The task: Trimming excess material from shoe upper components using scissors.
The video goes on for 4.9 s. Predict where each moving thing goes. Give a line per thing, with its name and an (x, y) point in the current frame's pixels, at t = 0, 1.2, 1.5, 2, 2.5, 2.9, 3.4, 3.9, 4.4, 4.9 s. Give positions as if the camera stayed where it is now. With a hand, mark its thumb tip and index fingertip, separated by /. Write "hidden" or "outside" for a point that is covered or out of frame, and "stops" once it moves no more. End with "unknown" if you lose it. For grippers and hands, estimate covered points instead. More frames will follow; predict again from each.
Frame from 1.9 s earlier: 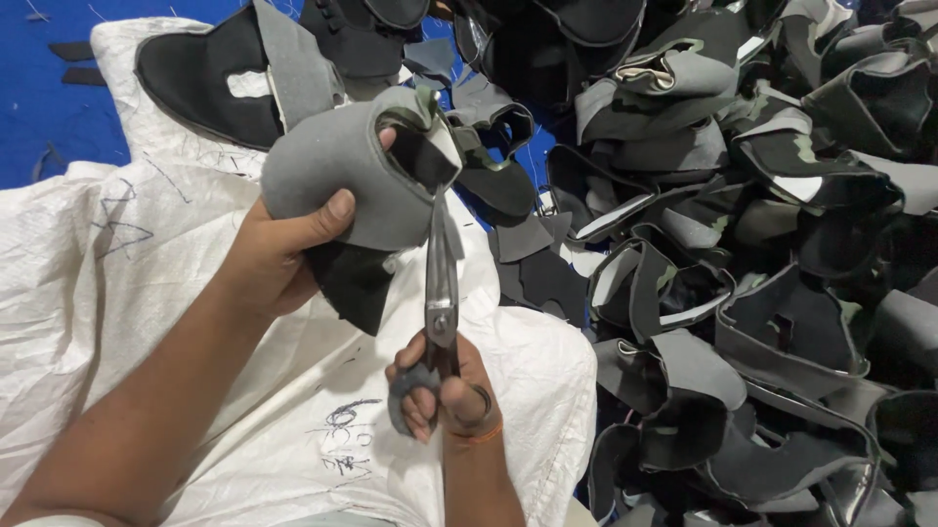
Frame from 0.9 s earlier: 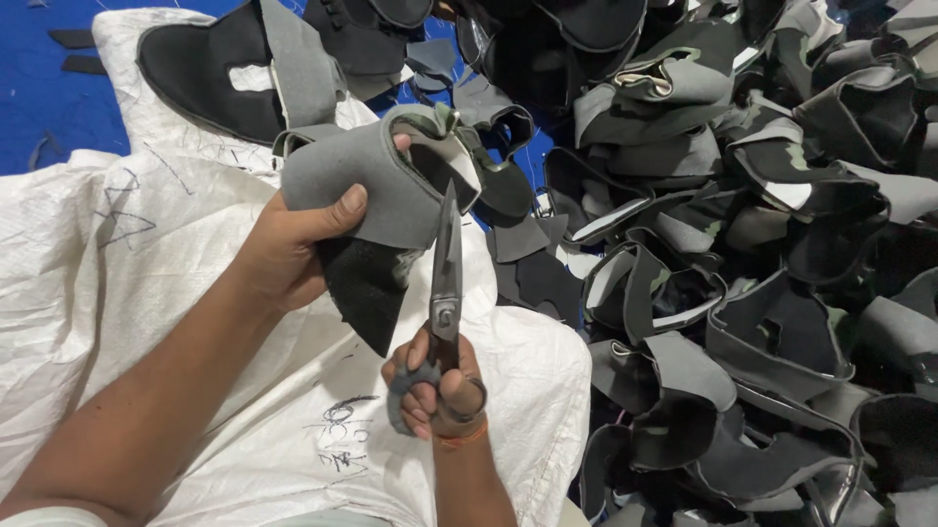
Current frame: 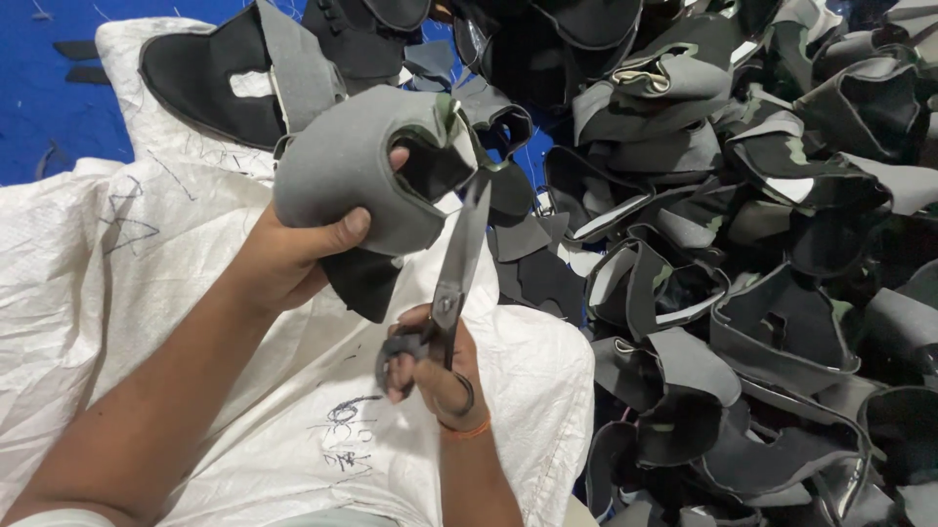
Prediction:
large metal scissors: (446, 302) (432, 287) (439, 305) (499, 302) (541, 311) (551, 312) (536, 323) (563, 310) (437, 364) (421, 359)
grey and black shoe upper: (366, 187) (361, 199) (365, 208) (409, 277) (351, 192) (465, 236) (434, 279) (429, 265) (330, 187) (344, 208)
left hand: (366, 217)/(390, 156) (366, 210)/(383, 155) (360, 201)/(388, 156) (420, 293)/(428, 271) (358, 226)/(364, 195) (422, 347)/(442, 324) (446, 301)/(447, 269) (426, 294)/(442, 280) (324, 203)/(339, 169) (331, 229)/(353, 185)
right hand: (430, 367)/(407, 324) (393, 311)/(434, 281) (406, 347)/(416, 304) (439, 319)/(476, 284) (473, 324)/(493, 304) (499, 329)/(526, 290) (473, 329)/(516, 300) (492, 318)/(520, 301) (484, 434)/(391, 377) (488, 405)/(389, 400)

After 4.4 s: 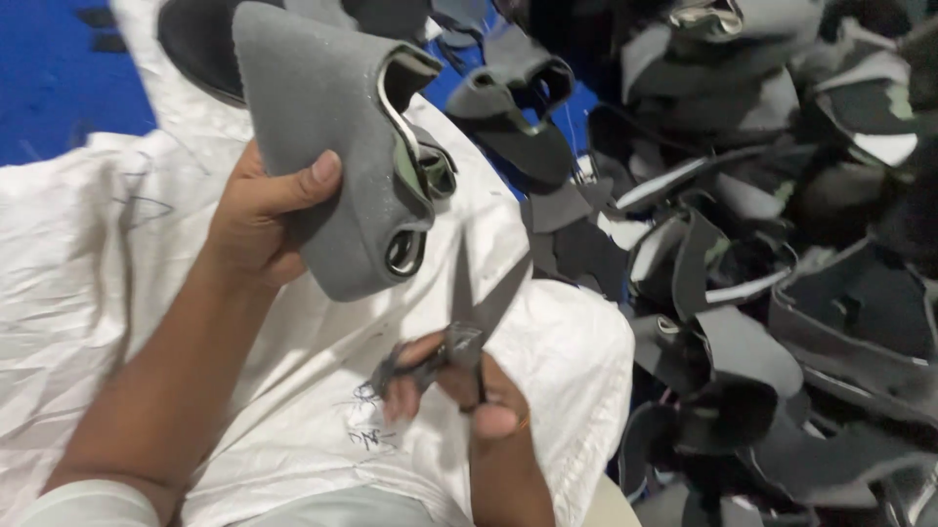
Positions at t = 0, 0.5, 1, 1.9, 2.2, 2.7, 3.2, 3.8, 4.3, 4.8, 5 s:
large metal scissors: (463, 341) (447, 335) (540, 313) (429, 319) (460, 300) (493, 272) (519, 249) (532, 271) (526, 266) (528, 263) (541, 255)
grey and black shoe upper: (340, 146) (356, 170) (317, 143) (336, 144) (310, 140) (438, 255) (204, 124) hidden hidden hidden hidden
grey and black shoe upper: (432, 164) (432, 164) (432, 164) (432, 164) (432, 164) (432, 164) (432, 164) (375, 183) (351, 55) (455, 237) (472, 250)
left hand: (333, 165)/(351, 124) (342, 195)/(367, 143) (313, 183)/(329, 119) (343, 216)/(352, 143) (351, 248)/(358, 174) (382, 356)/(432, 263) (193, 89)/outside (396, 172)/(391, 103) (325, 64)/(317, 30) (437, 258)/(459, 229) (468, 235)/(479, 197)
right hand: (513, 419)/(415, 352) (519, 385)/(414, 377) (558, 384)/(477, 336) (414, 386)/(401, 333) (418, 352)/(427, 282) (446, 317)/(446, 250) (446, 274)/(478, 240) (476, 286)/(492, 262) (458, 287)/(478, 258) (474, 285)/(507, 250) (516, 293)/(509, 264)

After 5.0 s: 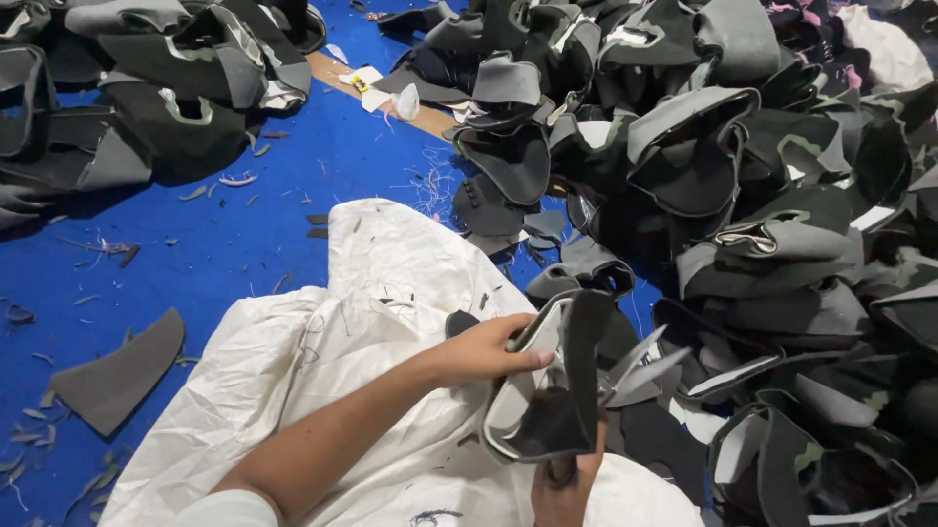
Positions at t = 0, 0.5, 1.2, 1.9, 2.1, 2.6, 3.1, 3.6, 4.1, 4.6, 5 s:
large metal scissors: (608, 395) (621, 480) (655, 423) (482, 350) (484, 327) (497, 329) (622, 382) (642, 380) (651, 394) (645, 385) (535, 354)
grey and black shoe upper: (545, 381) (655, 408) (492, 309) (478, 283) (472, 281) (470, 281) (529, 310) (555, 340) (546, 353) (538, 342) (488, 329)
left hand: (541, 361)/(552, 335) (562, 422)/(589, 400) (488, 296)/(488, 278) (467, 280)/(467, 280) (466, 280)/(466, 278) (429, 256)/(439, 231) (512, 310)/(505, 305) (519, 354)/(544, 338) (518, 329)/(503, 337) (501, 281)/(494, 302) (478, 261)/(478, 272)
right hand: (586, 428)/(579, 403) (625, 458)/(650, 413) (578, 418)/(605, 403) (509, 358)/(456, 364) (511, 341)/(464, 343) (482, 346)/(475, 343) (581, 375)/(593, 366) (559, 381)/(595, 361) (565, 381)/(604, 374) (559, 380)/(593, 369) (523, 397)/(508, 371)

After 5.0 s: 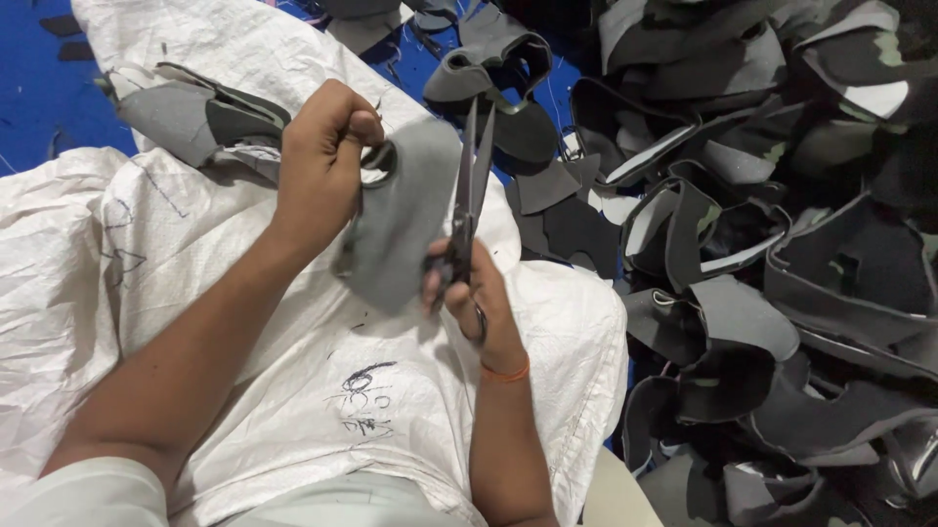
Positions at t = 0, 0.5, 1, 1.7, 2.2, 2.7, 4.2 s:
large metal scissors: (463, 230) (424, 232) (433, 222) (502, 219) (594, 226) (564, 229) (454, 262)
grey and black shoe upper: (399, 212) (401, 205) (404, 215) (448, 198) (420, 198) (371, 189) (281, 169)
left hand: (366, 116)/(369, 133) (354, 113)/(362, 124) (358, 103)/(365, 131) (437, 250)/(442, 238) (365, 156)/(362, 128) (423, 242)/(428, 199) (383, 177)/(372, 139)
right hand: (456, 288)/(434, 253) (458, 280)/(408, 274) (423, 264)/(409, 258) (452, 226)/(494, 219) (530, 247)/(545, 233) (488, 258)/(515, 236) (453, 340)/(424, 277)

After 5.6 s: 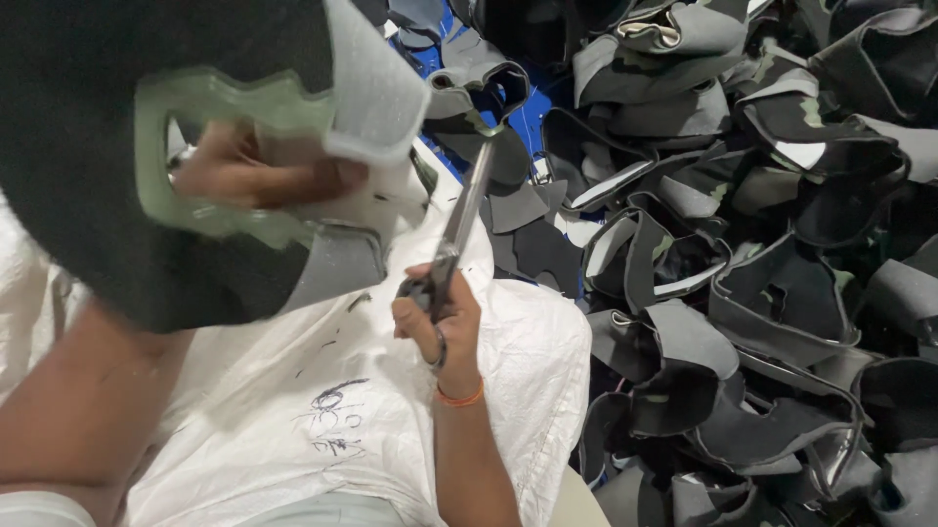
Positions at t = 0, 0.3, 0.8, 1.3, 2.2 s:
large metal scissors: (443, 266) (512, 260) (580, 275) hidden hidden
grey and black shoe upper: (220, 154) (382, 309) (426, 278) (454, 267) (503, 248)
left hand: (342, 182)/(345, 153) (440, 299)/(446, 300) (448, 339)/(463, 342) (396, 183)/(373, 99) (463, 313)/(449, 262)
right hand: (400, 304)/(412, 274) (491, 338)/(474, 251) (498, 316)/(526, 267) unknown

